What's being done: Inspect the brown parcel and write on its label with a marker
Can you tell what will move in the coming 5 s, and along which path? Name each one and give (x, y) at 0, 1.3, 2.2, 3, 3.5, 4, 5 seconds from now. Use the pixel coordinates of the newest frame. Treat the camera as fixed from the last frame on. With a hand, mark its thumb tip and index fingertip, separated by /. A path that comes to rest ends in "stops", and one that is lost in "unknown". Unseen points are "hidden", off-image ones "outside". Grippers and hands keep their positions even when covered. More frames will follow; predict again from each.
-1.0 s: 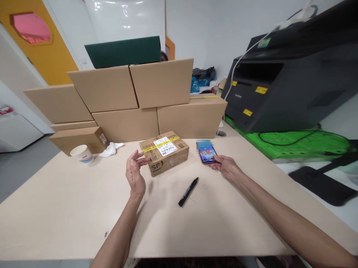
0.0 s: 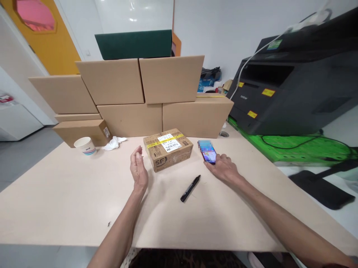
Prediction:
small brown parcel with yellow tape and white label: (168, 150) (168, 150) (168, 150) (168, 150) (168, 150) (168, 150) (168, 142)
left hand: (138, 153)/(140, 147) (146, 151)/(150, 147) stops
right hand: (206, 160)/(214, 157) (220, 166)/(215, 160) (213, 147)/(211, 142) (233, 165)/(227, 167) (230, 164)/(223, 163) (211, 159)/(205, 155) (198, 144)/(194, 140)

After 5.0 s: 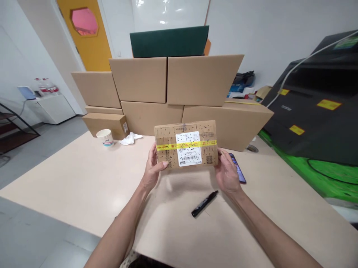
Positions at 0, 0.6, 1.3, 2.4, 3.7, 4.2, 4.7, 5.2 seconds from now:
small brown parcel with yellow tape and white label: (186, 146) (186, 149) (183, 155) (198, 153) (185, 158) (182, 155) (183, 155) (186, 166)
left hand: (167, 162)/(159, 143) (162, 155)/(162, 148) (154, 149)/(157, 146) (159, 150)/(167, 149) (167, 160)/(167, 145) (165, 162)/(164, 145) (147, 149)/(155, 144) (154, 149)/(161, 150)
right hand: (221, 153)/(216, 149) (219, 152)/(212, 148) (208, 154)/(201, 153) unknown

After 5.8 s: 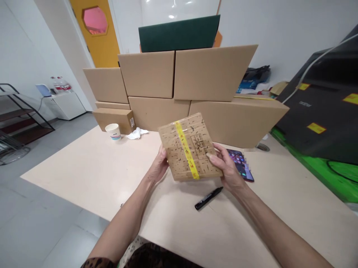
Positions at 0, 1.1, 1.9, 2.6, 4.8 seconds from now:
small brown parcel with yellow tape and white label: (190, 147) (188, 139) (192, 139) (198, 140) (205, 142)
left hand: (166, 148)/(171, 139) (165, 148)/(165, 136) (172, 157)/(165, 134) (183, 167)/(176, 143) (177, 156)/(172, 138)
right hand: (209, 156)/(210, 144) (218, 138)/(207, 132) unknown

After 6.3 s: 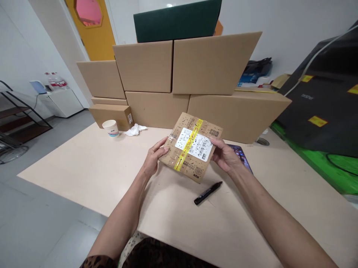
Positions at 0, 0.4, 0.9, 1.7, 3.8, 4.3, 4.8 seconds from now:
small brown parcel with yellow tape and white label: (191, 147) (195, 133) (194, 146) (195, 139) (175, 155) (181, 157) (188, 160)
black marker pen: (208, 193) (208, 193) (208, 193) (208, 193) (205, 191) (281, 175) (215, 150)
left hand: (170, 147)/(168, 137) (176, 150)/(169, 138) (173, 147)/(169, 138) (153, 136)/(168, 138) (164, 145)/(161, 140) unknown
right hand: (207, 138)/(207, 136) (211, 138)/(216, 136) (217, 132)/(213, 134) (222, 129)/(217, 129) (215, 200)/(197, 195) (265, 169)/(265, 172) (206, 148)/(205, 146)

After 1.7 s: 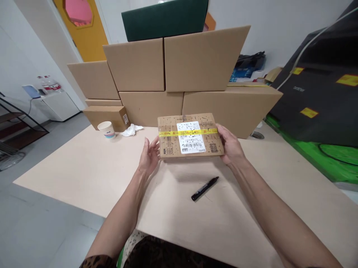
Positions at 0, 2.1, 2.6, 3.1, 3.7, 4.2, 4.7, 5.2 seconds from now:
small brown parcel with yellow tape and white label: (190, 137) (171, 154) (177, 155) (184, 157) (178, 150) (188, 154) (196, 156) (191, 145)
black marker pen: (205, 188) (202, 187) (270, 168) (207, 147) (201, 160) (217, 149) (224, 151) (214, 158)
left hand: (148, 135)/(164, 136) (160, 144)/(157, 139) unknown
right hand: (215, 126)/(211, 125) (212, 195)/(195, 192) (255, 163)/(257, 165) (199, 145)/(198, 143) (190, 153)/(190, 146) (197, 146)/(201, 148) (197, 147)/(202, 148) (192, 150)/(194, 156)

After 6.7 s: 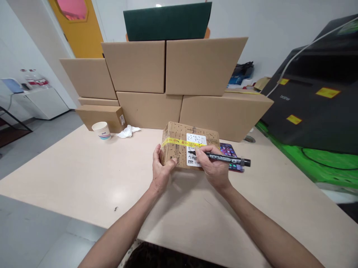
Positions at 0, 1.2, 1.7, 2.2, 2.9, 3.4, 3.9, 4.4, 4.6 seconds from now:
black marker pen: (220, 158) (218, 161) (221, 158) (222, 157) (247, 186) (223, 197) stops
left hand: (175, 158)/(159, 146) (173, 156)/(159, 145) (173, 156)/(159, 145) (173, 156)/(159, 145) (170, 150)/(162, 148) unknown
right hand: (196, 149)/(198, 156) (196, 154)/(199, 164) (198, 152)/(202, 162) (198, 151)/(200, 159) (226, 169)/(221, 165) (225, 185)/(210, 184) (221, 159)/(235, 151) unknown

